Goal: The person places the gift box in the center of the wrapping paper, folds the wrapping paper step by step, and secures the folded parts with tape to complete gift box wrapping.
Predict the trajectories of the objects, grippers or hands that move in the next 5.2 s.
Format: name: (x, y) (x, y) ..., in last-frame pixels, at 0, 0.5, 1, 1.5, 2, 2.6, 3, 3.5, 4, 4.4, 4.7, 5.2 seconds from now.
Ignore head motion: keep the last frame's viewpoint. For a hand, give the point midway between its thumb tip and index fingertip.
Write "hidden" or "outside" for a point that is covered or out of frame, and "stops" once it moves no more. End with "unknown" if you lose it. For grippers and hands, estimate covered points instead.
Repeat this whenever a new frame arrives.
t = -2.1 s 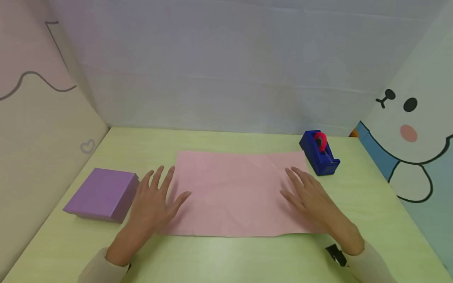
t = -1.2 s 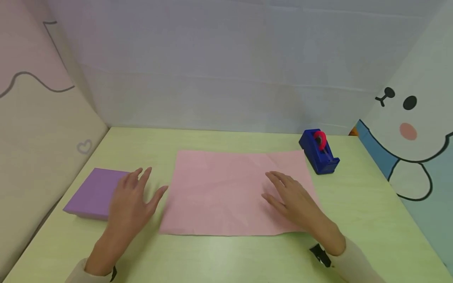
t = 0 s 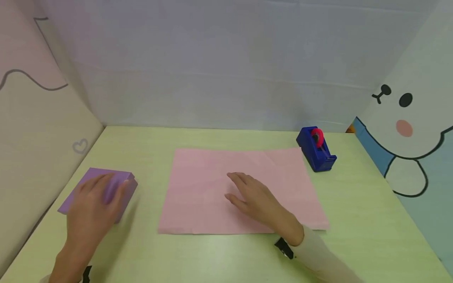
left hand: (119, 180) (103, 181) (89, 182) (77, 184) (68, 186) (60, 188) (68, 191) (72, 191) stops
right hand: (226, 186) (209, 187) (197, 190) (180, 192) (166, 191) (151, 192) (146, 193) (135, 195) (124, 193) (119, 190) (119, 191) (114, 194)

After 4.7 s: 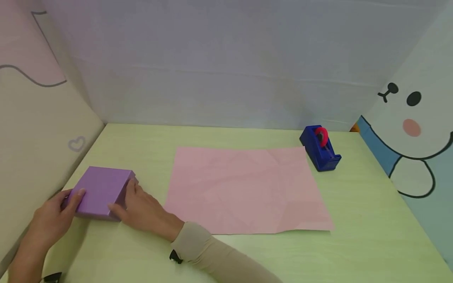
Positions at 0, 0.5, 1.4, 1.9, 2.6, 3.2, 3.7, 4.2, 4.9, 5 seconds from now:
purple gift box: (100, 193) (97, 192) (106, 187) (119, 185) (134, 179) (152, 174) (166, 172) (179, 169) (191, 168) (194, 169)
left hand: (75, 191) (74, 192) (80, 191) (95, 190) (112, 184) (132, 181) (148, 179) (164, 177) (176, 176) (179, 176)
right hand: (120, 190) (115, 194) (125, 186) (137, 185) (153, 179) (169, 174) (184, 171) (196, 168) (208, 168) (211, 169)

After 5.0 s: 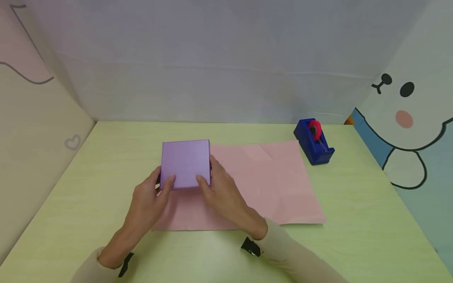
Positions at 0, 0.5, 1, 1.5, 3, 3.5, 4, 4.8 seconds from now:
purple gift box: (185, 165) (197, 165) (207, 164) (219, 163) (242, 169) (242, 172) stops
left hand: (170, 173) (183, 173) (193, 172) (205, 172) (225, 177) (224, 181) stops
right hand: (202, 165) (213, 166) (223, 165) (234, 165) (255, 169) stops

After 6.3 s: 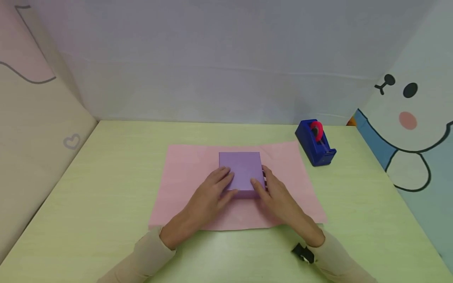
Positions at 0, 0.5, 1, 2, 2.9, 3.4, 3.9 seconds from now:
right hand: (254, 172) (258, 171) (265, 172) (286, 171) (301, 170) stops

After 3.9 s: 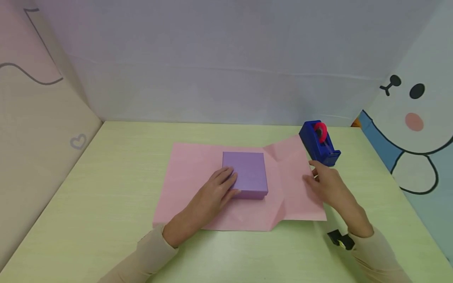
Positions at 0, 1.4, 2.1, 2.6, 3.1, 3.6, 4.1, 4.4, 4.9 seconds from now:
pink and blue wrapping paper: (240, 186) (239, 185) (239, 185) (237, 185) (233, 184) (229, 184) (227, 184) stops
right hand: (306, 170) (299, 163) (297, 163) (291, 163) (283, 161) (273, 159) (263, 158) (261, 159) (255, 162)

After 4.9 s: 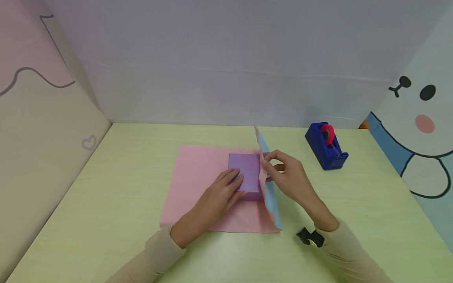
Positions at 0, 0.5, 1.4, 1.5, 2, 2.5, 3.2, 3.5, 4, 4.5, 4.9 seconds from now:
right hand: (261, 164) (254, 168) (263, 164) (264, 162) (261, 164) (261, 172) (258, 179) (259, 185) (264, 205) (271, 223) (278, 227)

